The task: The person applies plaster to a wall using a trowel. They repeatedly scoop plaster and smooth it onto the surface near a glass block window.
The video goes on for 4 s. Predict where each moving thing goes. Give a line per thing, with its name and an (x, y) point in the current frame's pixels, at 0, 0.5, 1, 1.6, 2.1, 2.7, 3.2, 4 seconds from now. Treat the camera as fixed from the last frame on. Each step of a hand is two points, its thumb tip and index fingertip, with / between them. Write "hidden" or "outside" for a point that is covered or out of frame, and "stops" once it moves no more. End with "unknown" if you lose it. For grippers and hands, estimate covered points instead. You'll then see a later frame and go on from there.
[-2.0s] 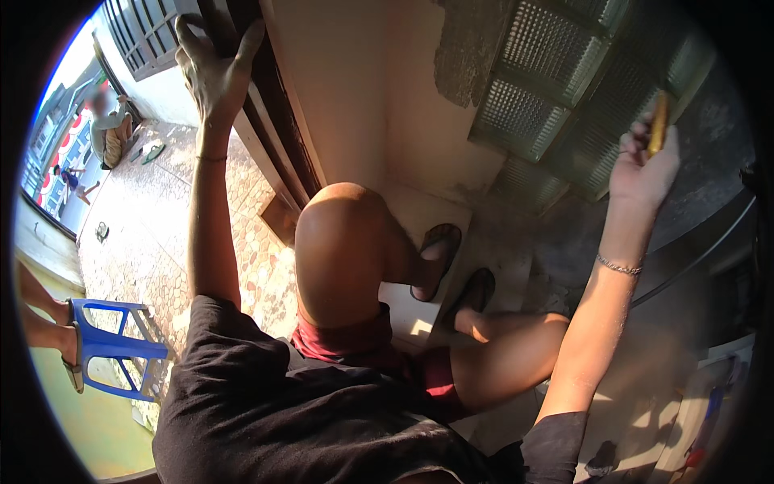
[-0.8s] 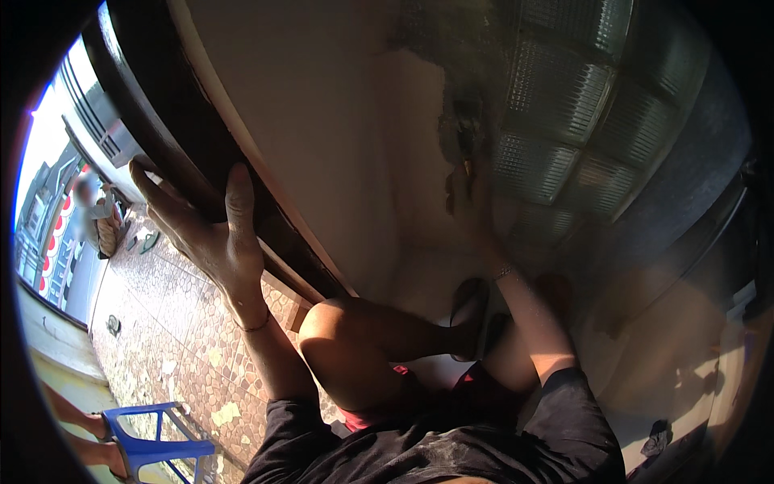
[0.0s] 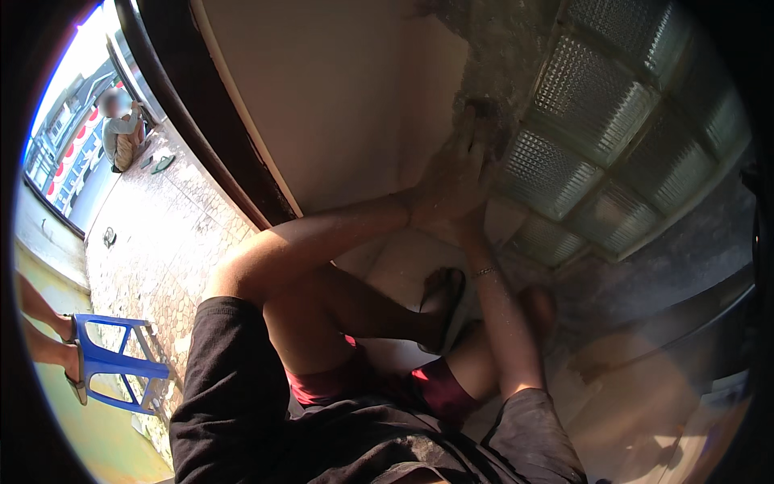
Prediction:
metal putty knife with yellow and black handle: (479, 136) (465, 141) (468, 136) (469, 135) (468, 135) (469, 122) stops
left hand: (492, 162)/(483, 116) (458, 119)/(455, 129) (462, 114)/(469, 139) (463, 109)/(464, 132) (463, 108)/(460, 130) (466, 103)/(464, 125) (463, 105)/(467, 131) (467, 99)/(466, 125)
right hand: (456, 164)/(463, 153) (457, 158)/(458, 147) (444, 160)/(465, 134) (435, 154)/(463, 125) (436, 150)/(459, 124) (436, 145)/(464, 122) (439, 150)/(462, 130) (443, 144)/(468, 120)

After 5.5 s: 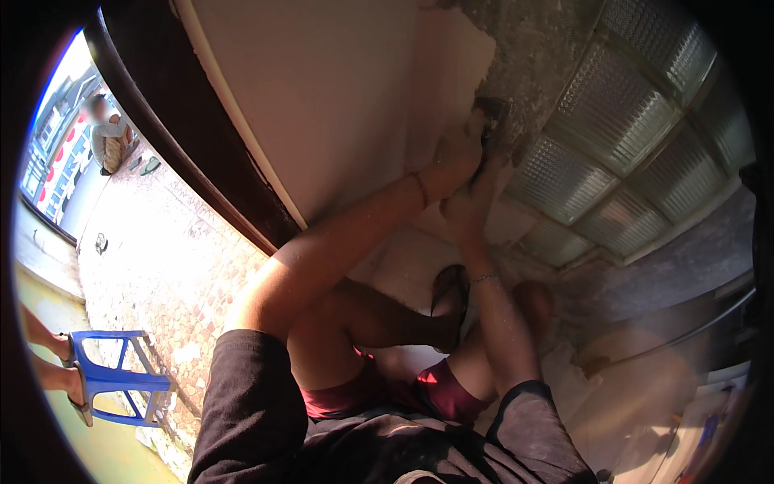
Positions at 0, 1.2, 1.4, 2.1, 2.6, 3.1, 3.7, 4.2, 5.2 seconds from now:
metal putty knife with yellow and black handle: (487, 138) (484, 130) (488, 116) (480, 139) (485, 137) (486, 129) (488, 119) (490, 120) (497, 122)
left hand: (478, 108)/(474, 133) (478, 102)/(474, 131) (484, 95)/(477, 127) (467, 104)/(471, 129) (484, 106)/(480, 130) (478, 103)/(479, 124) (483, 98)/(481, 119) (478, 93)/(485, 121) (490, 91)/(490, 121)
right hand: (452, 158)/(473, 142) (454, 152)/(468, 135) (458, 142)/(480, 120) (469, 163)/(492, 134) (462, 158)/(498, 127) (455, 155)/(489, 126) (450, 145)/(492, 118) (455, 147)/(493, 116) (472, 144)/(501, 110)

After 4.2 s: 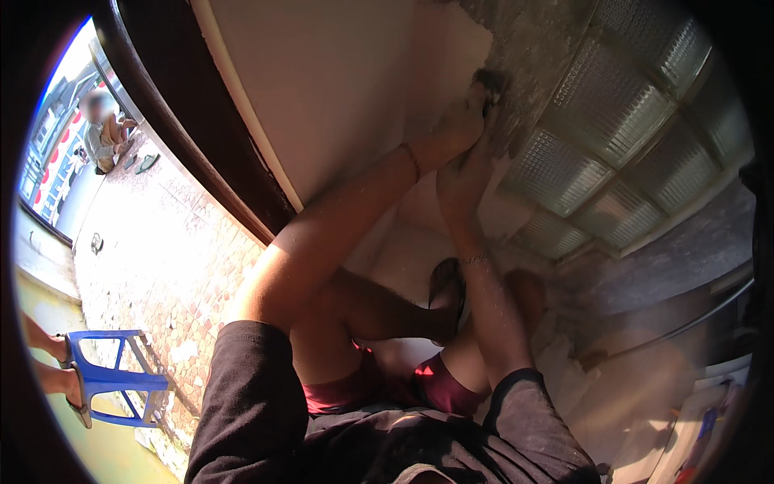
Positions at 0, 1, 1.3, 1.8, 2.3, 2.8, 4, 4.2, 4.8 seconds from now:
left hand: (474, 85)/(480, 113) (485, 83)/(485, 113) (485, 81)/(485, 105) (483, 88)/(485, 110) (483, 106)/(475, 115) (490, 104)/(478, 106) (485, 99)/(482, 102) (484, 97)/(480, 102) (485, 88)/(484, 100)
right hand: (451, 138)/(489, 108) (468, 134)/(497, 101) (464, 132)/(501, 103) (478, 141)/(492, 109) (461, 149)/(490, 114) (456, 141)/(489, 109) (453, 134)/(487, 102) (456, 130)/(497, 101) (459, 130)/(495, 98)

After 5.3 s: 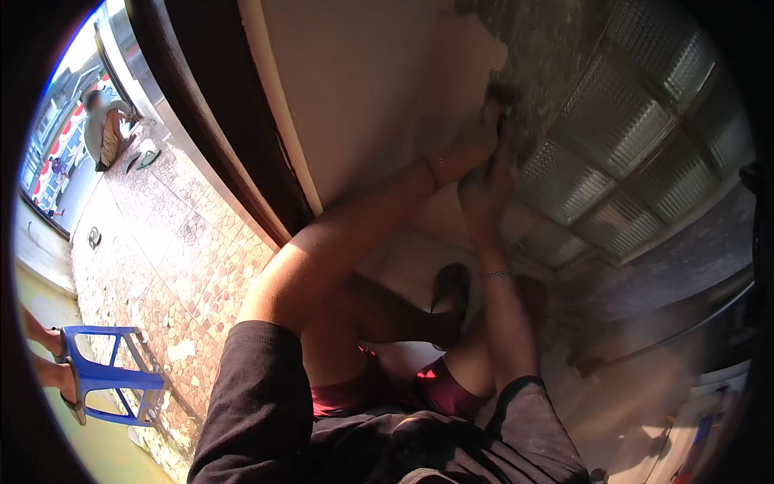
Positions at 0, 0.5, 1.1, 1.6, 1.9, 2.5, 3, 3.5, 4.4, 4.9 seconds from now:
metal putty knife with yellow and black handle: (501, 126) (506, 113) (508, 114) (504, 111) (507, 111) (519, 188) (565, 220) (555, 221) (564, 222) (578, 210)
left hand: (497, 102)/(497, 120) (502, 100)/(498, 108) (507, 97)/(501, 96) (499, 92)/(495, 94) (502, 91)/(497, 96) (438, 229)/(442, 221) (436, 233)/(432, 226) (430, 237)/(425, 230) (427, 241)/(425, 229) (429, 233)/(428, 231)
right hand: (486, 149)/(507, 119) (473, 136)/(511, 110) (477, 136)/(509, 110) (479, 131)/(507, 102) (485, 128)/(509, 97) (524, 206)/(522, 188) (567, 231)/(572, 216) (561, 231)/(564, 227) (567, 234)/(571, 226) (579, 220)/(586, 209)

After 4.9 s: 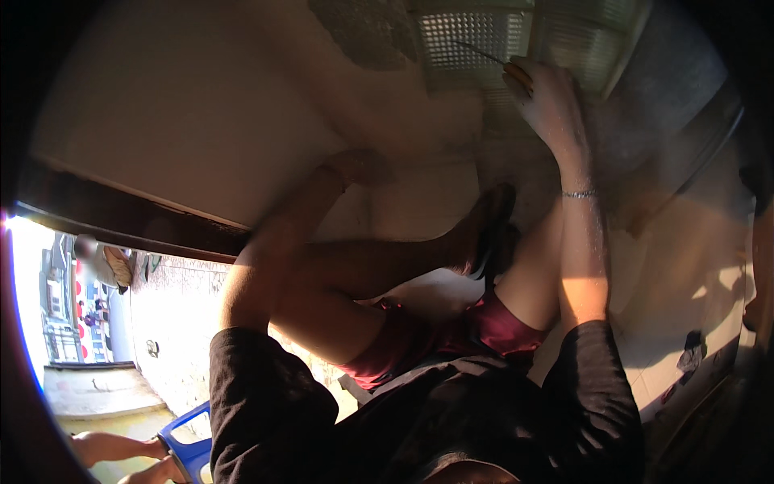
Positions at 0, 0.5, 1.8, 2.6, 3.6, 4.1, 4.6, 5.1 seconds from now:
metal putty knife with yellow and black handle: (503, 65) (450, 9) (350, 24) (354, 22) (347, 18) (336, 13) (345, 13) (347, 10)
left hand: (389, 172)/(392, 169) (387, 112)/(383, 97) (368, 34)/(360, 27) (372, 20)/(364, 23) (354, 13)/(350, 20) (352, 8)/(345, 11) (363, 12)/(357, 15) (356, 2)/(350, 10)
right hand: (509, 74)/(513, 60) (449, 43)/(460, 12) (332, 115)/(346, 63) (340, 95)/(356, 54) (336, 86)/(352, 49) (323, 82)/(338, 37) (330, 74)/(345, 44) (334, 72)/(351, 34)

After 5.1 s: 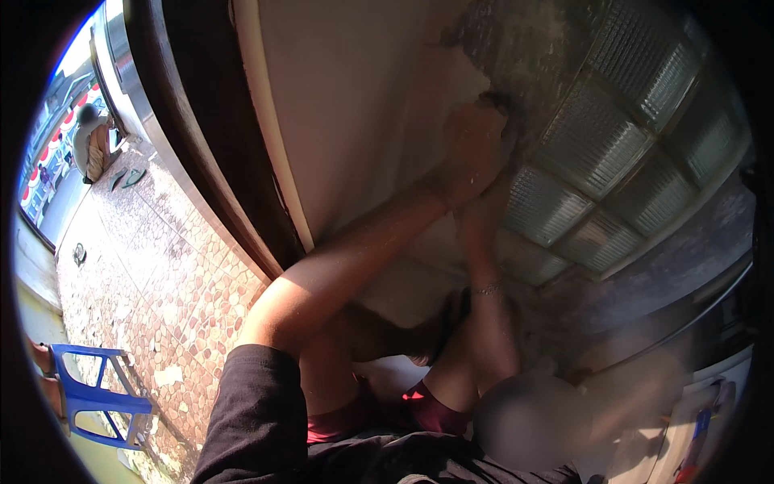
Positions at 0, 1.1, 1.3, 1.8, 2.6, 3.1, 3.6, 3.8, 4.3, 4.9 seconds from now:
metal putty knife with yellow and black handle: (497, 128) (499, 126) (505, 119) (499, 134) (479, 153) (484, 143) (487, 141) (488, 143) (489, 134) (492, 123)
left hand: (510, 130)/(498, 130) (508, 129)/(497, 133) (512, 118)/(505, 122) (492, 127)/(487, 123) (467, 124)/(487, 146) (479, 114)/(494, 143) (486, 106)/(490, 137) (490, 111)/(492, 143) (489, 100)/(497, 129) (490, 93)/(492, 117)
right hand: (453, 168)/(481, 145) (460, 161)/(488, 142) (463, 159)/(491, 136) (488, 165)/(504, 136) (484, 167)/(486, 151) (476, 162)/(488, 138) (471, 161)/(496, 133) (470, 162)/(493, 133) (480, 150)/(492, 128) (476, 142)/(490, 124)

